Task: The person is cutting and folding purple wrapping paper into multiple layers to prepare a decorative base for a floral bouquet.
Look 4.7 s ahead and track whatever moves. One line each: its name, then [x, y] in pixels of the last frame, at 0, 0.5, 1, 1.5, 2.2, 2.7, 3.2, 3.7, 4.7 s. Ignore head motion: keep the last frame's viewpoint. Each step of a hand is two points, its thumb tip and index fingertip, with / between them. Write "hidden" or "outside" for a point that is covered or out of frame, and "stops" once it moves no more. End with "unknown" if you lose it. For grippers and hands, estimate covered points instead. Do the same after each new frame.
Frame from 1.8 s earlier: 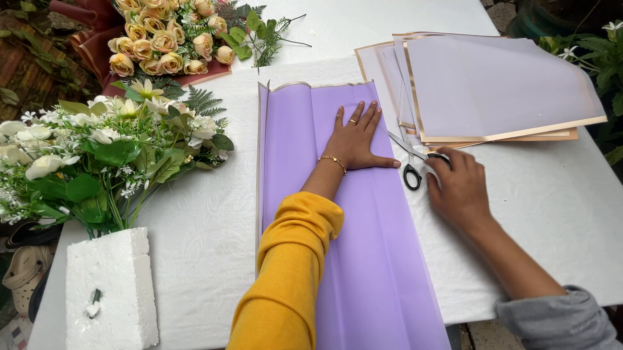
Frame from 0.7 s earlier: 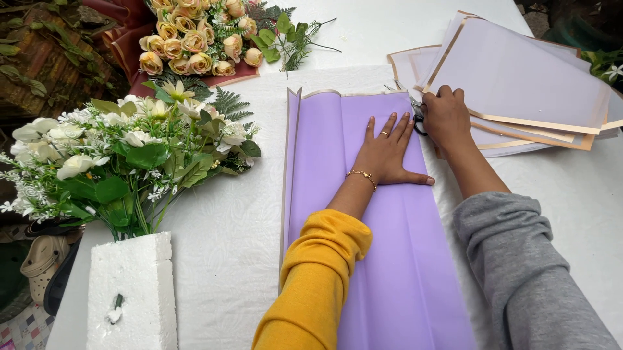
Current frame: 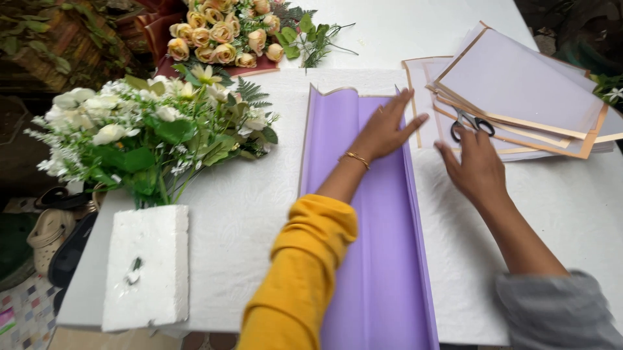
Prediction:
purple gold-edged wrapping sheet: [372, 224] [356, 246] [361, 245] [366, 252] [383, 230] [388, 237] [387, 232] [388, 231] [388, 222]
left hand: [424, 118]/[413, 90] [302, 243]/[291, 207] [295, 239]/[304, 224] [276, 244]/[294, 248] [295, 209]/[293, 207] [295, 218]/[292, 213] [316, 227]/[312, 201] [387, 288]/[389, 234] [332, 207]/[313, 175]
right hand: [440, 146]/[458, 130] [387, 276]/[397, 255] [435, 264]/[428, 255] [444, 280]/[432, 258] [412, 330]/[410, 322] [445, 307]/[435, 292] [417, 286]/[431, 304] [392, 233]/[406, 186] [425, 189]/[430, 194]

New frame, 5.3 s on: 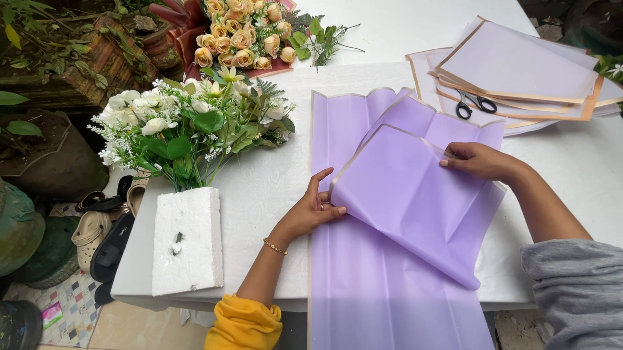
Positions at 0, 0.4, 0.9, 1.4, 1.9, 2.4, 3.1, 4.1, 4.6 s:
purple gold-edged wrapping sheet: [414, 199] [412, 214] [389, 203] [393, 204] [382, 208] [374, 203] [384, 214] [380, 221] [400, 199]
left hand: [342, 212]/[332, 168] [329, 229]/[327, 202] [314, 218]/[313, 219] [308, 218]/[308, 216] [304, 225]/[294, 238] [292, 226]/[293, 233] [300, 218]/[298, 226] [295, 228]/[278, 204] [316, 178]/[305, 174]
right hand: [442, 162]/[452, 171] [436, 157]/[443, 160] [546, 224]/[450, 195] [455, 242]/[458, 255] [438, 234]/[447, 255] [437, 267]/[465, 225] [438, 297]/[432, 278] [420, 292]/[432, 272] [436, 255]/[439, 240]

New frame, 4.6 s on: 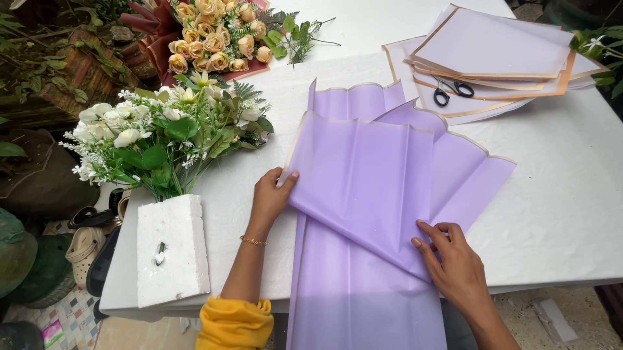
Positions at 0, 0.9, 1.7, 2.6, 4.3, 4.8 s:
purple gold-edged wrapping sheet: [380, 190] [379, 197] [379, 208] [381, 212] [376, 208] [374, 209]
left hand: [295, 176]/[285, 173] [405, 259]/[397, 214] [386, 325]/[408, 268] [377, 233]/[393, 200] [384, 238]/[380, 177] [382, 214]/[371, 167]
right hand: [418, 242]/[421, 227] [397, 282]/[406, 258] [451, 200]/[501, 183] [408, 280]/[461, 257] outside [420, 264]/[428, 264]

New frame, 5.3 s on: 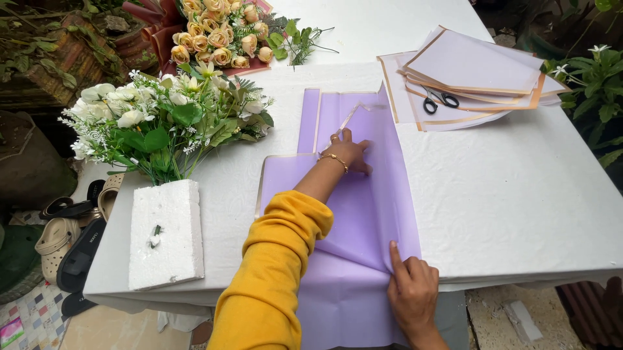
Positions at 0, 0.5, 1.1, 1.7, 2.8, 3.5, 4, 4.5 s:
purple gold-edged wrapping sheet: [360, 199] [346, 196] [343, 197] [341, 197] [403, 170] [323, 212] [329, 217] [331, 213]
left hand: [367, 174]/[368, 146] [342, 127]/[340, 123] [316, 169]/[309, 169] [277, 136]/[292, 149] [370, 229]/[357, 198] [196, 186]/[236, 184] [348, 228]/[346, 199] [276, 211]/[289, 207]
right hand: [398, 265]/[392, 241] [397, 273]/[371, 244] [400, 277]/[377, 247] [382, 251]/[385, 227] [418, 210]/[408, 188] [367, 257]/[350, 242] [369, 281]/[351, 255] [403, 269]/[385, 250]

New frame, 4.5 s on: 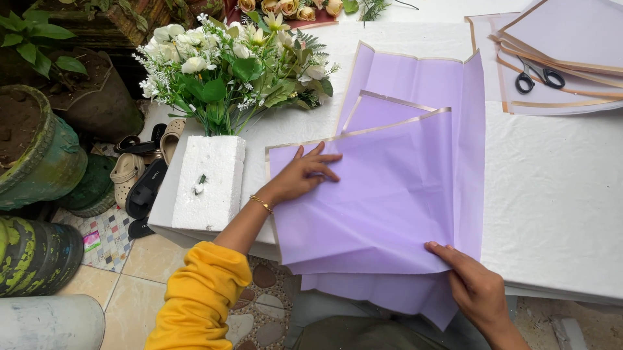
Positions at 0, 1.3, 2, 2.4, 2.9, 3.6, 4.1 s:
purple gold-edged wrapping sheet: [380, 194] [393, 180] [394, 191] [395, 190] [395, 190] [391, 195] [379, 221]
left hand: [322, 183]/[336, 181] [317, 156]/[302, 163] [301, 168]/[294, 168] [301, 164]/[300, 161] [298, 175]/[284, 173] [286, 162]/[278, 147] [355, 275]/[329, 270]
right hand: [449, 268]/[433, 245] [452, 249]/[449, 239] [444, 263]/[460, 251] [433, 287]/[437, 280] [424, 285]/[425, 294] [413, 285]/[412, 272] [405, 323]/[408, 309]

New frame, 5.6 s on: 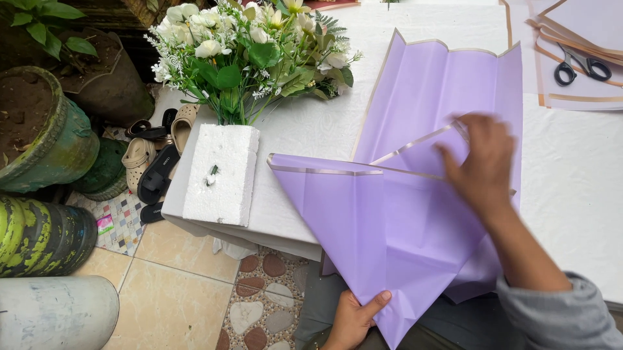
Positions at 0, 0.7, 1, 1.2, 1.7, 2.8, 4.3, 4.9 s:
purple gold-edged wrapping sheet: [399, 228] [397, 218] [401, 224] [404, 229] [384, 216] [410, 257] [422, 247] [434, 187]
left hand: [384, 297]/[385, 300] [398, 293]/[400, 300] [395, 295]/[403, 291] [394, 292]/[402, 289] [383, 277]/[392, 272] [387, 322]/[395, 312] [407, 314]/[415, 304] [426, 254]/[382, 210]
right hand: [439, 146]/[454, 117] [405, 319]/[406, 326] [409, 326]/[415, 345] [401, 338]/outside outside/[426, 318] [430, 315]/[423, 298] [413, 229]/[426, 194] [462, 231]/[485, 209]

